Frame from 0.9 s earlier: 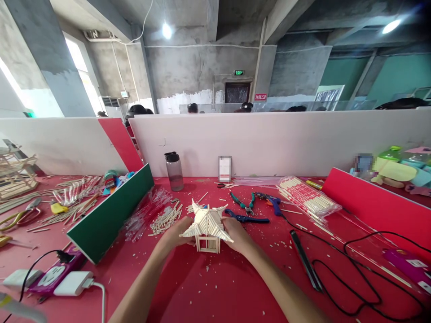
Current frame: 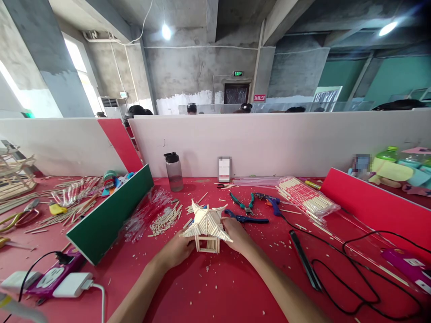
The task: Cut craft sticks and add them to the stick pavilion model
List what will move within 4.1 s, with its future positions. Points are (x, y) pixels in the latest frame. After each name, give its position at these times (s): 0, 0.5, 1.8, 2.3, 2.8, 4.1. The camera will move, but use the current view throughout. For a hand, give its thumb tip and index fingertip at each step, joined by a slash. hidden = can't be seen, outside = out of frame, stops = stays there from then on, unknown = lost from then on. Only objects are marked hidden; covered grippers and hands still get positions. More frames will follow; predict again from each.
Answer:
right hand: (217, 232)/(215, 233) (223, 232)/(219, 230) (227, 238)/(217, 240) (226, 239)/(217, 242) (228, 240)/(215, 240) (224, 242)/(211, 239)

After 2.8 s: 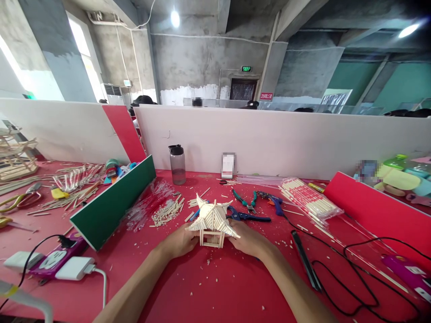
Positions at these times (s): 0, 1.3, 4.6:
stick pavilion model: (213, 223) (211, 223) (210, 214)
right hand: (229, 235)/(216, 233) (225, 237)/(212, 233) (220, 225)/(217, 221)

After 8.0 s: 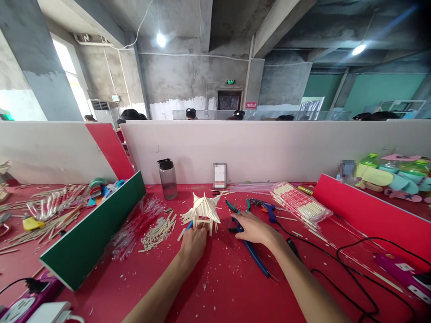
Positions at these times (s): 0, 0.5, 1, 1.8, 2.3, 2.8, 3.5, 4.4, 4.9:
blue-handled cutting shears: (242, 235) (253, 234) stops
right hand: (237, 234)/(229, 214) (220, 231)/(216, 236) (206, 235)/(208, 226) (214, 227)/(211, 221) (215, 228)/(211, 225) (215, 227)/(213, 225) (216, 228)/(213, 226) (215, 227)/(213, 224) (229, 217)/(223, 217)

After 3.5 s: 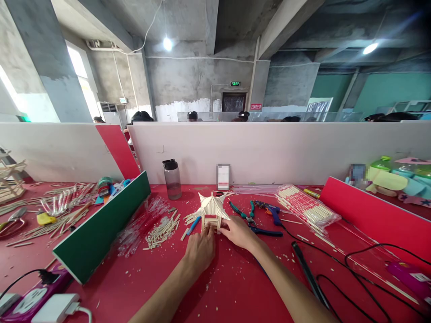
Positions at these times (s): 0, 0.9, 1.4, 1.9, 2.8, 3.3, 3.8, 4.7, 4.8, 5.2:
short wooden craft stick: hidden hidden hidden hidden (229, 232) (226, 234) (223, 231) (220, 241) stops
short wooden craft stick: hidden hidden hidden hidden hidden hidden (212, 229) (218, 241) stops
left hand: (209, 240)/(212, 225) (205, 243)/(212, 227) (206, 239)/(212, 223) (190, 227)/(196, 231) (204, 235)/(213, 231) unknown
right hand: (219, 229)/(216, 226) (218, 228)/(216, 225) (232, 218)/(226, 218) (219, 231)/(219, 218) (236, 238)/(229, 231) (232, 240)/(221, 234) (227, 233)/(213, 229) (218, 238)/(218, 238) stops

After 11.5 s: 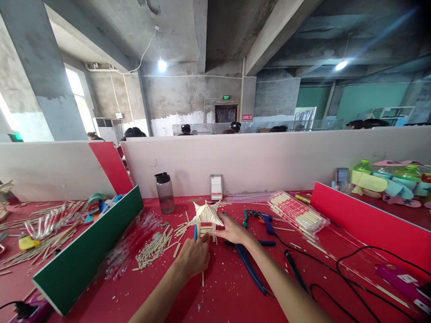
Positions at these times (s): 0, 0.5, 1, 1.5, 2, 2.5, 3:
right hand: (213, 232)/(209, 217) (214, 232)/(209, 217) (219, 236)/(220, 226) (216, 250)/(220, 242) (190, 257)/(190, 240) (204, 283)/(204, 268) (208, 273)/(206, 268)

